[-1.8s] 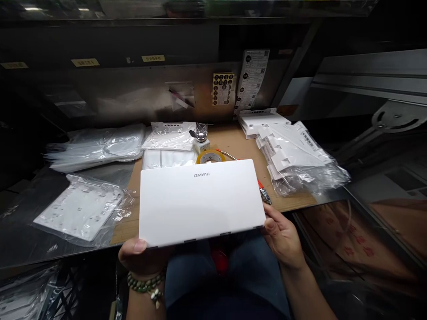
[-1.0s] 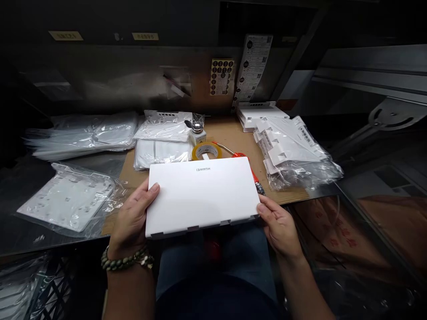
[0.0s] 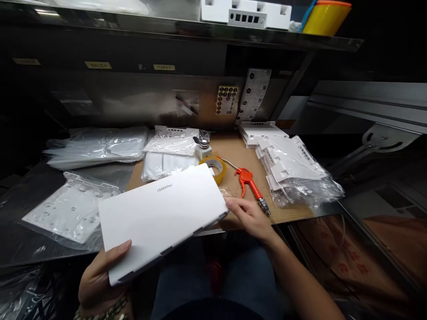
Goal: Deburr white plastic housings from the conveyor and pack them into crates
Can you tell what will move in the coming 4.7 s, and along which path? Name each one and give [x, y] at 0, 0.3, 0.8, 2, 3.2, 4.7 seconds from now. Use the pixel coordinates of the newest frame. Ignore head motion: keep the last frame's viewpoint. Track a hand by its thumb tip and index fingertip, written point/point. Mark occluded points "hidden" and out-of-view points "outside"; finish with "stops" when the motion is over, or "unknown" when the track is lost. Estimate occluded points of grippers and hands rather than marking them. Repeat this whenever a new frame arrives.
white Huawei plastic housing: [162, 220] [124, 219] [106, 220] [136, 223] [143, 223] [159, 214]
small white wiping pad: [215, 170] [210, 172] [207, 140] [182, 220] [190, 221] [236, 173]
left hand: [131, 235]/[127, 215] [102, 241]/[89, 219] [101, 242]/[93, 223] [137, 259]/[134, 228] [148, 256]/[147, 230] [127, 253]/[138, 224]
right hand: [227, 197]/[218, 192] [213, 168]/[215, 168] [209, 140]/[209, 138] [192, 219]/[190, 216] [200, 219]/[197, 219] [243, 167]/[236, 169]

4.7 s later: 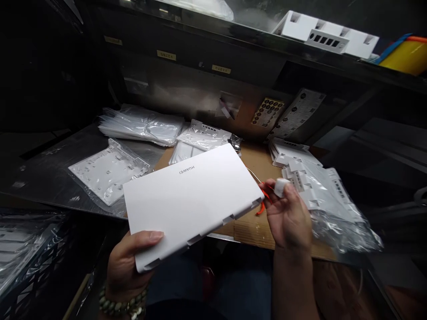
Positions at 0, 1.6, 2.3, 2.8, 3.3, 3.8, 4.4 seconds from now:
white Huawei plastic housing: [191, 203] [210, 194] [199, 191] [199, 192] [189, 199] [190, 219] [209, 220]
small white wiping pad: [281, 188] [274, 193] [183, 240] [210, 222] [252, 202] [263, 177] [259, 178]
left hand: [162, 229]/[169, 206] [181, 186]/[197, 179] [178, 183]/[180, 169] [172, 183]/[179, 171] [149, 190]/[164, 176] [156, 210]/[166, 186] [187, 216]/[174, 185]
right hand: [287, 184]/[276, 184] [272, 195]/[273, 188] [192, 245]/[188, 240] [215, 224]/[213, 224] [255, 205]/[252, 201] [269, 182]/[265, 178] [260, 181]/[258, 179]

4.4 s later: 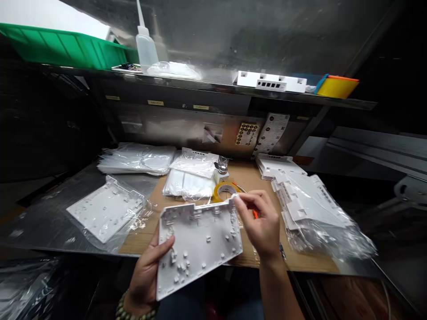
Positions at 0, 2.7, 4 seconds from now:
white Huawei plastic housing: [199, 244] [96, 194] [128, 218]
small white wiping pad: [236, 197] [188, 185] hidden
white sponge block: [183, 69] [171, 70] [211, 138]
left hand: [176, 243]/[165, 213] [48, 207]/[69, 181] [54, 213]/[95, 187]
right hand: [236, 200]/[234, 199] [173, 66]/[181, 64] [213, 146]/[216, 128]

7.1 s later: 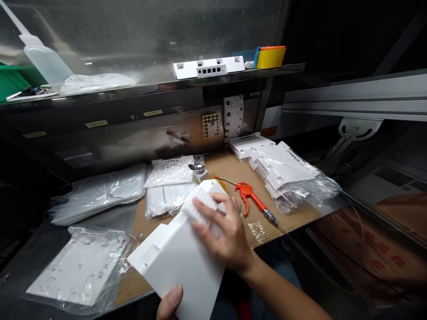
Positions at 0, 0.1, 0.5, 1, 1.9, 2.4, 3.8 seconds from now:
white Huawei plastic housing: hidden [187, 256] [195, 234] [182, 250] [202, 254] [204, 255] [170, 247]
white sponge block: [200, 205] [197, 208] [279, 171] [199, 197] [194, 207] [195, 209] [209, 165]
right hand: [197, 220]/[193, 199] [199, 218]/[193, 200] [276, 179]/[287, 172] [204, 212]/[197, 199] [209, 215]/[195, 209] [206, 215]/[194, 208] [209, 169]/[212, 165]

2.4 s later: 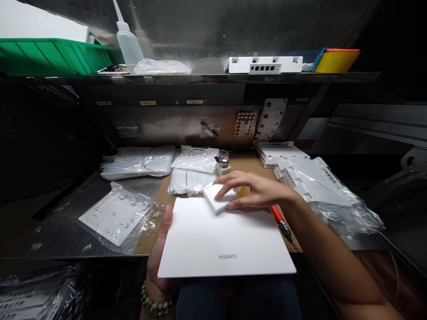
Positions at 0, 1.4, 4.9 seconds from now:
white Huawei plastic housing: [223, 237] [196, 220] [130, 296]
white sponge block: [219, 196] [240, 161] [179, 59]
red air blow gun: [276, 213] [276, 213] [221, 309]
left hand: [170, 206]/[216, 210] [136, 209]/[172, 198] [127, 319]/[131, 316]
right hand: [230, 204]/[219, 195] [240, 164]/[240, 162] outside/[224, 314]

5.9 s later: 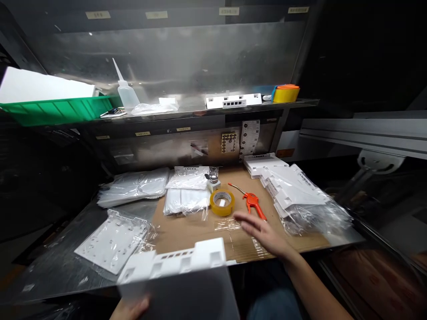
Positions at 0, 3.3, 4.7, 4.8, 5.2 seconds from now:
white Huawei plastic housing: [180, 284] [251, 222] [217, 245] [233, 238] [264, 218]
left hand: [150, 285]/[151, 268] [205, 211]/[211, 197] [196, 212]/[202, 204] [189, 202]/[196, 202] [210, 209]/[213, 188]
right hand: [240, 223]/[233, 214] [272, 220]/[263, 218] [226, 209]/[226, 208] [245, 210]/[243, 209] [283, 241]/[287, 232]

